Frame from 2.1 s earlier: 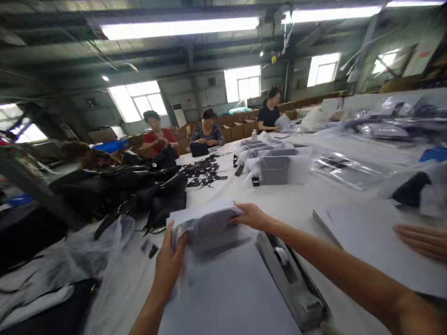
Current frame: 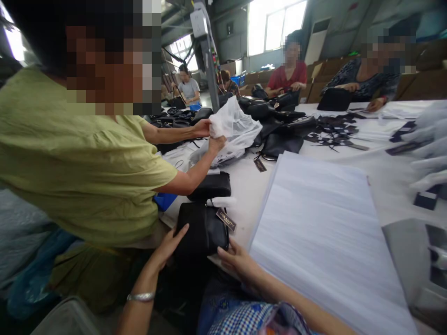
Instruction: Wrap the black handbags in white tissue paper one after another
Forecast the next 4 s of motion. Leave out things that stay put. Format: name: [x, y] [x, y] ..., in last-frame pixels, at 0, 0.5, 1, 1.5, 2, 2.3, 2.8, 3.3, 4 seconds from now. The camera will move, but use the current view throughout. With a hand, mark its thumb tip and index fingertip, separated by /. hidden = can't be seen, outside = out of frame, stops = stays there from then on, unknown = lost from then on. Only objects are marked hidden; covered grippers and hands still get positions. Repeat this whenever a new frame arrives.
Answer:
black handbag: [201, 231] [244, 207] [262, 228] [301, 225] [322, 218] [327, 218] [331, 214] [331, 226] [325, 232]
white tissue paper sheet: [321, 233] [321, 233] [321, 233] [321, 233] [321, 233] [321, 233] [321, 233] [304, 256] [307, 267]
left hand: [188, 226]/[189, 225] [244, 227]/[240, 213] unknown
right hand: [219, 249]/[218, 235] [258, 226]/[259, 202] [294, 250]/[290, 222] [349, 247]/[334, 229] [363, 249]/[356, 230] [369, 247]/[361, 229] [374, 246]/[369, 225] [380, 258]/[371, 238] [376, 271]/[367, 245]

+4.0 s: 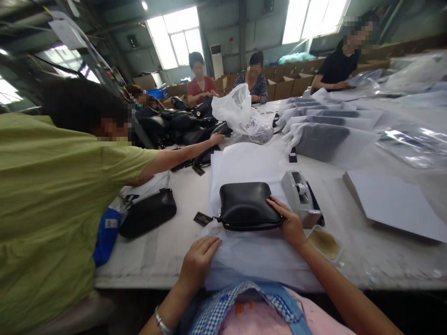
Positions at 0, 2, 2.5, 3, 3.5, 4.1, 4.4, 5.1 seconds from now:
black handbag: [248, 205] hidden hidden hidden hidden [248, 216] [248, 216] [247, 211]
white tissue paper sheet: [248, 237] [247, 180] [248, 178] [257, 179] [264, 169] [272, 165] [270, 179] [260, 215]
left hand: [207, 251]/[222, 242] [242, 162]/[241, 159] [243, 160]/[241, 157] [276, 159]/[275, 156] [280, 150]/[284, 146] [253, 173]/[267, 160] [223, 179]/[231, 180] [231, 235]/[239, 231]

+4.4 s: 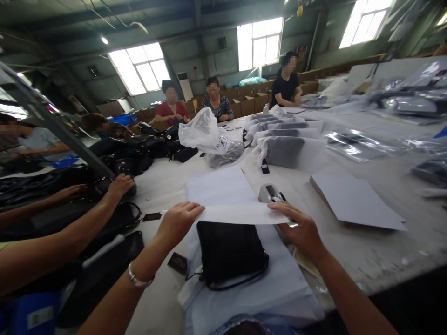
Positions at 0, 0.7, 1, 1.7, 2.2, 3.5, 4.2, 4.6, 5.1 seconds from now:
white tissue paper sheet: [237, 214] [237, 241] [236, 245] [236, 249] [235, 251] [230, 251] [234, 246] [232, 246] [230, 249]
left hand: [195, 213]/[205, 211] [213, 281]/[222, 272] [237, 284]/[236, 261] [232, 288]/[240, 274] [231, 297]/[236, 278] [214, 290]/[209, 268] [216, 266]/[212, 269] [215, 257]/[211, 259] [202, 253]/[200, 246]
right hand: [275, 216]/[270, 207] [265, 262]/[244, 257] [264, 267]/[247, 266] outside/[262, 331] [275, 316]/[260, 312] [252, 259]/[245, 256] [256, 251]/[251, 249] [252, 241]/[252, 238] [252, 238]/[252, 233]

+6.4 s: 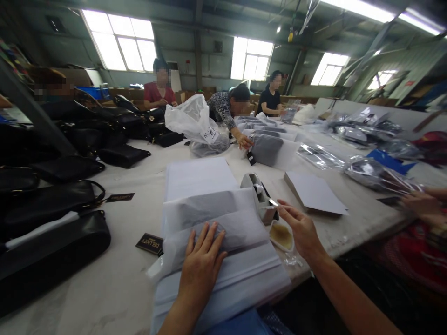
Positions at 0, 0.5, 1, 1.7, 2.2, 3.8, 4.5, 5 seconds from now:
black handbag: [210, 223] [212, 221] [211, 227] [206, 225] [203, 223] [209, 229] [195, 230] [204, 217]
white tissue paper sheet: [212, 225] [214, 224] [214, 232] [206, 227] [205, 225] [209, 231] [197, 230] [206, 217]
left hand: [221, 250]/[225, 232] [218, 248]/[224, 231] [220, 250]/[224, 232] [219, 249]/[220, 226] [217, 249]/[219, 226] [218, 249]/[218, 225] [186, 231]/[182, 210] unknown
right hand: [278, 207]/[275, 207] [279, 217]/[277, 221] [285, 220]/[284, 221] [228, 228]/[228, 229] [226, 215]/[225, 202] [284, 217]/[280, 217] [193, 234]/[200, 229] [198, 214]/[205, 203]

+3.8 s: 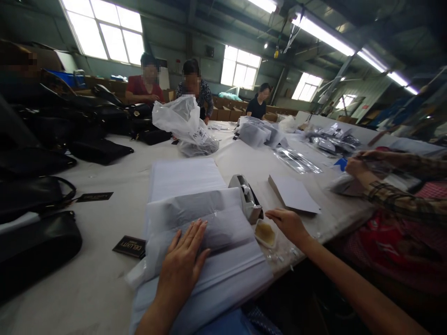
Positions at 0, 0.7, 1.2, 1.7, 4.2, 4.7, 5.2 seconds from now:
black handbag: [199, 225] [201, 226] [195, 220] [197, 217] [263, 161] stops
black handbag: [38, 253] [38, 253] hidden hidden outside [20, 244] [173, 222]
white tissue paper sheet: [199, 227] [205, 226] [198, 221] [198, 219] [263, 159] stops
left hand: [206, 247]/[206, 222] [172, 231]/[169, 209] unknown
right hand: [268, 214]/[264, 215] [181, 233]/[188, 228] [186, 213]/[193, 201] [214, 242]/[207, 227] [219, 222]/[209, 211] [179, 221]/[177, 167] [216, 204]/[209, 190]

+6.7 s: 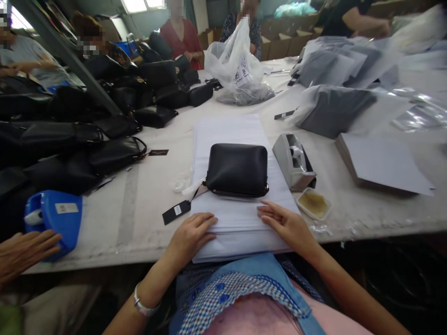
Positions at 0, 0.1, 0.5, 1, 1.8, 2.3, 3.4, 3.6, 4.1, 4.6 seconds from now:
black handbag: [237, 170] [237, 170] [237, 170] [237, 170] [239, 194] [231, 177] [231, 173] [230, 173] [227, 172] [225, 171]
white tissue paper sheet: [236, 205] [236, 206] [234, 204] [235, 214] [230, 144] [230, 144] [230, 144] [230, 144] [225, 147] [220, 140]
left hand: [215, 234]/[218, 220] [212, 231]/[218, 219] [206, 221]/[214, 217] [206, 239]/[216, 233] [207, 215]/[208, 190] [205, 204]/[207, 184] [224, 198]/[224, 179] [223, 197]/[223, 179] unknown
right hand: [262, 216]/[259, 202] [264, 230]/[258, 212] [262, 225]/[254, 215] [279, 233]/[264, 227] [267, 202]/[274, 180] [254, 182]/[256, 167] [303, 159]/[307, 161] [256, 141]/[255, 144] [239, 131]/[244, 129] [243, 120]/[242, 121]

